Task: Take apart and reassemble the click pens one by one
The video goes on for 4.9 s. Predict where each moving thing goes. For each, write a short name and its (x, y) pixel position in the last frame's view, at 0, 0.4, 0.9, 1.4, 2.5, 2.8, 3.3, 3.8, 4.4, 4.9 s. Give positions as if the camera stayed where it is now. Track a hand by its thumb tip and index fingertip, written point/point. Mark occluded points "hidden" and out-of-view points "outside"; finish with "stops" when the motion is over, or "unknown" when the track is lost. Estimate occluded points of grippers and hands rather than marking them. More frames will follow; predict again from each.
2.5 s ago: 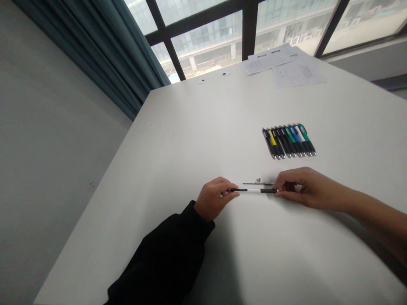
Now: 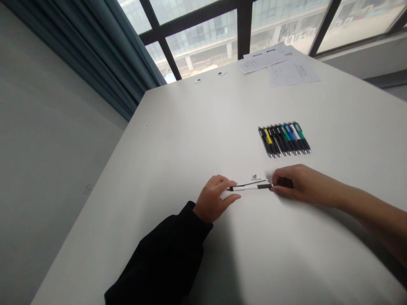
white click pen barrel with black grip: (249, 187) (247, 188) (229, 181) (242, 216) (243, 222) (244, 218) (243, 219) (246, 215) stops
thin ink refill: (255, 182) (255, 182) (255, 189) (270, 188) (274, 185) (270, 190) hidden hidden hidden hidden
small pen spring: (256, 180) (256, 180) (256, 180) (256, 180) (256, 180) (256, 180) (256, 180) (256, 180) (270, 182) (270, 190)
left hand: (240, 196)/(238, 186) (237, 191)/(237, 187) (230, 192)/(231, 175) (242, 225)/(246, 212) (248, 221)/(252, 228) (250, 216)/(253, 221) (255, 221)/(253, 222) (252, 216)/(254, 216) stops
right hand: (274, 189)/(277, 191) (271, 182)/(271, 181) (274, 190)/(274, 192) (284, 179)/(285, 181) (284, 167)/(288, 173) (273, 186)/(279, 190) (267, 206)/(273, 211) (261, 185)/(261, 181) (274, 183)/(279, 189) (275, 184)/(282, 195)

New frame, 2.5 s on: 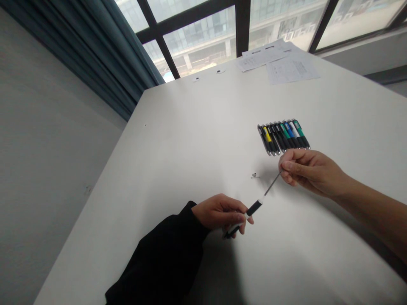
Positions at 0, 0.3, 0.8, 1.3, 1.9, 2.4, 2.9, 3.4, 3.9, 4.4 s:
white click pen barrel with black grip: (243, 219) (243, 216) (243, 216) (246, 213) stops
small pen spring: (256, 178) (256, 178) (256, 178) (256, 178) (269, 179) (270, 188) (270, 188) (264, 195) stops
left hand: (247, 219)/(252, 225) (249, 214)/(253, 219) (255, 219)/(252, 220) (252, 213)/(253, 214) stops
right hand: (283, 165)/(287, 171) (273, 184)/(278, 187) (266, 203)/(273, 208) (261, 183)/(260, 179) (273, 180)/(278, 187) (275, 181)/(282, 192) (272, 181)/(279, 191) (265, 196)/(271, 200) (269, 197)/(272, 199) (266, 185)/(257, 173)

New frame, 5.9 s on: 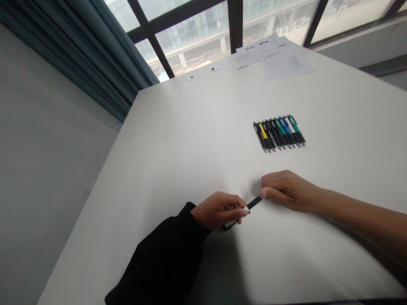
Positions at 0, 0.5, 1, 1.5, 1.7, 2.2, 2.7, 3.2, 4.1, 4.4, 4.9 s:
white click pen barrel with black grip: (241, 214) (241, 213) (241, 213) (241, 211) (243, 183) (240, 186) (239, 182) (239, 163) (252, 137) stops
silver pen tip cone: (262, 191) (263, 193) hidden hidden hidden hidden hidden (249, 181) hidden hidden (260, 152)
left hand: (251, 214)/(249, 217) (250, 213)/(248, 217) (251, 214)/(248, 218) (251, 212)/(249, 213) (236, 190)/(237, 185) (235, 177)/(230, 163) (239, 181)/(228, 158) (241, 156)/(231, 147) (235, 151)/(233, 154) (239, 159)/(235, 162) (243, 234)/(245, 198)
right hand: (260, 193)/(271, 202) (262, 197)/(262, 195) (260, 196)/(280, 205) (260, 199)/(283, 202) (262, 175)/(279, 189) (249, 214)/(247, 216) (244, 208)/(257, 213) (249, 183)/(255, 188) (262, 155)/(258, 159) (262, 154)/(260, 158) (272, 191)/(270, 188)

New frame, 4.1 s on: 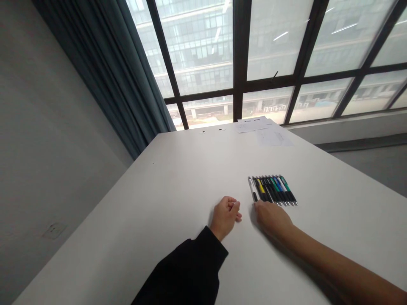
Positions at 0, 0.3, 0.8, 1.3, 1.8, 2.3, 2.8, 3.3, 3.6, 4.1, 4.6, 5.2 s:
left hand: (239, 201)/(236, 204) (242, 210)/(239, 213) outside/(248, 255) outside/(247, 263) outside/(253, 258) outside/(250, 257) outside/(248, 261) outside/(245, 258) outside/(247, 260) outside/(247, 259) outside/(246, 259) outside/(245, 259)
right hand: (262, 209)/(258, 212) (262, 207)/(260, 211) (274, 250)/(272, 246) (316, 303)/(288, 251) (317, 301)/(285, 248) (314, 293)/(287, 247) (310, 293)/(285, 245) stops

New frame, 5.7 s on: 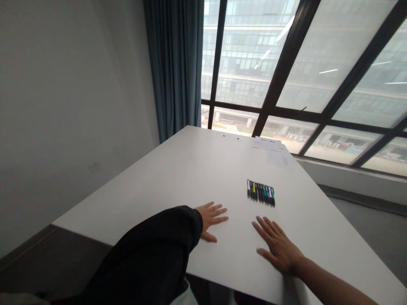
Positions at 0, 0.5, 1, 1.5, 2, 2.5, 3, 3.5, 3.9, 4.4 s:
white click pen barrel with black grip: (249, 190) (249, 190) (249, 190) (249, 190) (249, 190) (249, 190) (248, 183) (244, 186) (237, 183) (213, 180)
row of colored click pens: (262, 193) (262, 193) (262, 193) (262, 193) (262, 193) (262, 193) (261, 192) (257, 191) (249, 188) (225, 185)
left hand: (216, 244)/(228, 218) (216, 244)/(228, 218) (216, 241)/(231, 215) (221, 231)/(233, 211) (225, 226)/(233, 209) (249, 202)/(252, 197) (270, 207)/(274, 188) (267, 200)/(269, 189) (255, 200)/(260, 187) (228, 197)/(234, 184)
right hand: (259, 251)/(254, 223) (260, 250)/(255, 221) (261, 248)/(256, 219) (256, 241)/(253, 215) (267, 222)/(268, 207) (273, 192)/(273, 193) (273, 192)/(271, 194) (268, 191)/(265, 195) (259, 188)/(255, 192) (234, 184)/(231, 188)

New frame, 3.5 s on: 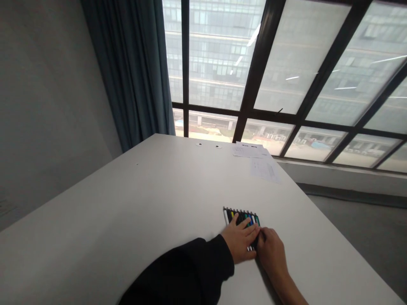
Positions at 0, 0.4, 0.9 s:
white click pen barrel with black grip: (226, 219) (216, 216) (182, 218)
row of colored click pens: (245, 228) (234, 226) (199, 227)
left hand: (261, 255)/(261, 229) (244, 255)/(248, 228) (201, 258)/(210, 229)
right hand: (260, 231)/(257, 236) (247, 230)/(243, 235) (210, 230)/(205, 237)

